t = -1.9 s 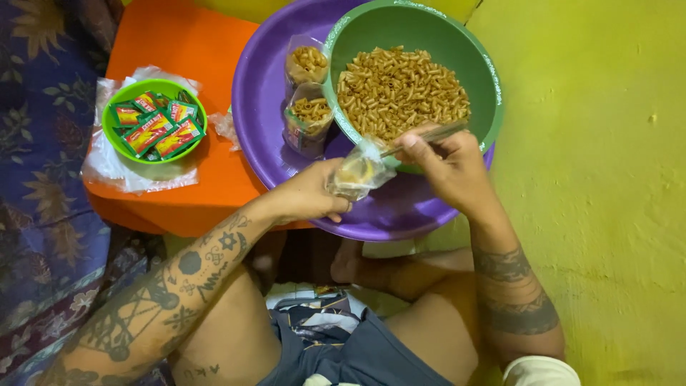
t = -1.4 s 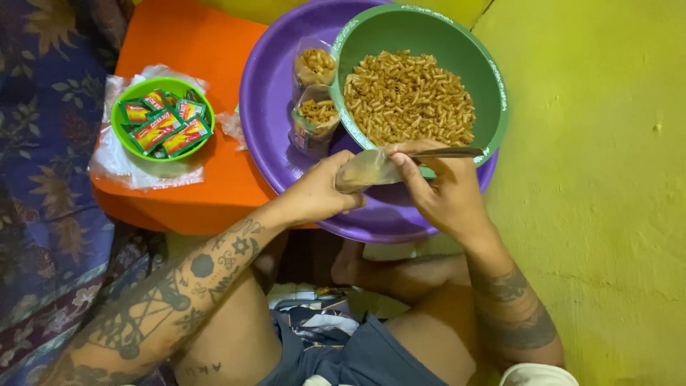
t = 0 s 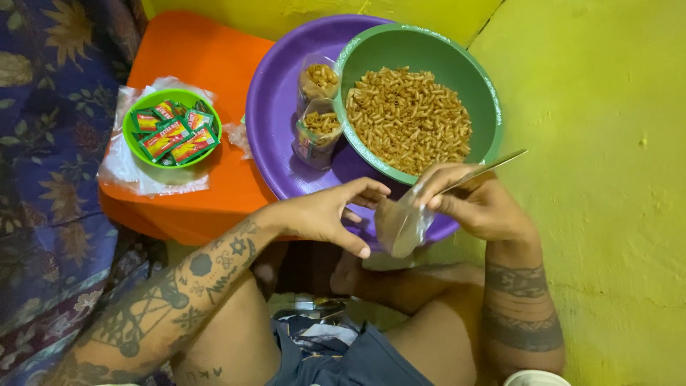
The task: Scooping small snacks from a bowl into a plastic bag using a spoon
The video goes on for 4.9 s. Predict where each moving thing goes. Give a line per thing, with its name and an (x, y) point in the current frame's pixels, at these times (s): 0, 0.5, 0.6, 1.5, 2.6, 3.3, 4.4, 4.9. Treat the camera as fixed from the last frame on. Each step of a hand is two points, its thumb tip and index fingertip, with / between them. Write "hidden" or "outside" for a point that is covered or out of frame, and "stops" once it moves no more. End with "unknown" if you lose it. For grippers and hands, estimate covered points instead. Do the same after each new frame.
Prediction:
metal spoon: (463, 180) (447, 182) (443, 187) (416, 184) (409, 170) (416, 183) (435, 184) (450, 171)
clear plastic snack bag: (403, 223) (385, 228) (383, 234) (367, 181) (364, 179) (369, 184) (366, 177) (380, 197)
left hand: (364, 257)/(386, 191) (367, 280)/(388, 242) (364, 288)/(392, 238) (365, 226)/(369, 199) (362, 210)/(362, 186) (360, 214)/(365, 183) (364, 211)/(364, 188) (366, 230)/(371, 196)
right hand: (426, 202)/(419, 205) (413, 205)/(406, 209) (407, 212)/(400, 215) (385, 189)/(380, 185) (397, 173)/(391, 166) (402, 185)/(392, 181) (393, 182)/(395, 179) (409, 172)/(415, 166)

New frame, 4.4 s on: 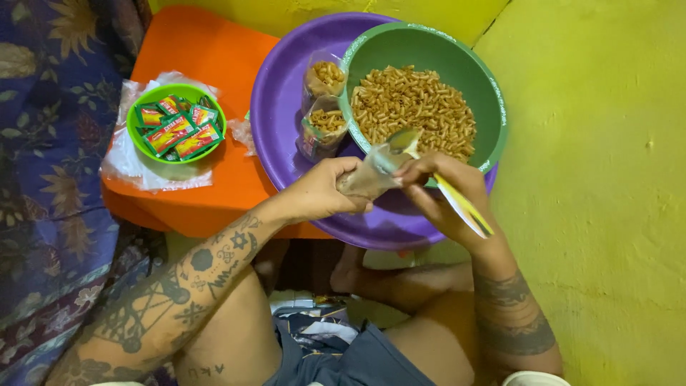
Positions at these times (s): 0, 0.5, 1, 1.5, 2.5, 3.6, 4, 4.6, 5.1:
metal spoon: (441, 182) (456, 169) (474, 116) (449, 134) (487, 130) (411, 185) (400, 178) (407, 180) (429, 180)
clear plastic snack bag: (371, 175) (384, 195) (342, 142) (265, 83) (377, 180) (363, 172) (364, 178) (368, 176) (369, 176)
left hand: (368, 208)/(368, 185) (369, 228)/(374, 194) (346, 199)/(350, 166) (304, 136)/(292, 116) (358, 215)/(361, 200) (364, 213)/(366, 189) (362, 210)/(363, 188) (366, 212)/(366, 192) (372, 211)/(373, 188)
right hand: (398, 180)/(401, 177) (414, 170)/(420, 164) (481, 106)/(454, 103) (445, 138)/(441, 133) (484, 127)/(479, 119) (388, 186)/(381, 182) (383, 183)/(376, 181) (388, 178)/(377, 178) (409, 176)/(391, 173)

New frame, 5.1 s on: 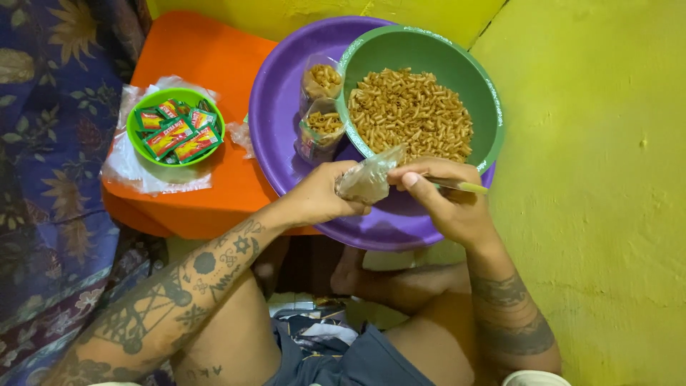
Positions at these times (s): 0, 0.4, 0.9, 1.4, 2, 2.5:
metal spoon: (427, 180) (404, 186) (413, 186) (400, 195) (439, 134) (446, 132)
clear plastic snack bag: (368, 177) (365, 178) (368, 177) (360, 179) (349, 162) (359, 177)
left hand: (371, 211)/(371, 188) (366, 211)/(365, 186) (371, 209)/(372, 185) (363, 206)/(366, 182) (363, 220)/(373, 180) (350, 215)/(355, 193)
right hand: (407, 176)/(389, 174) (384, 185)/(371, 180) (395, 184)/(379, 179) (376, 187)/(368, 182) (438, 132)/(432, 135) (448, 127)/(434, 134)

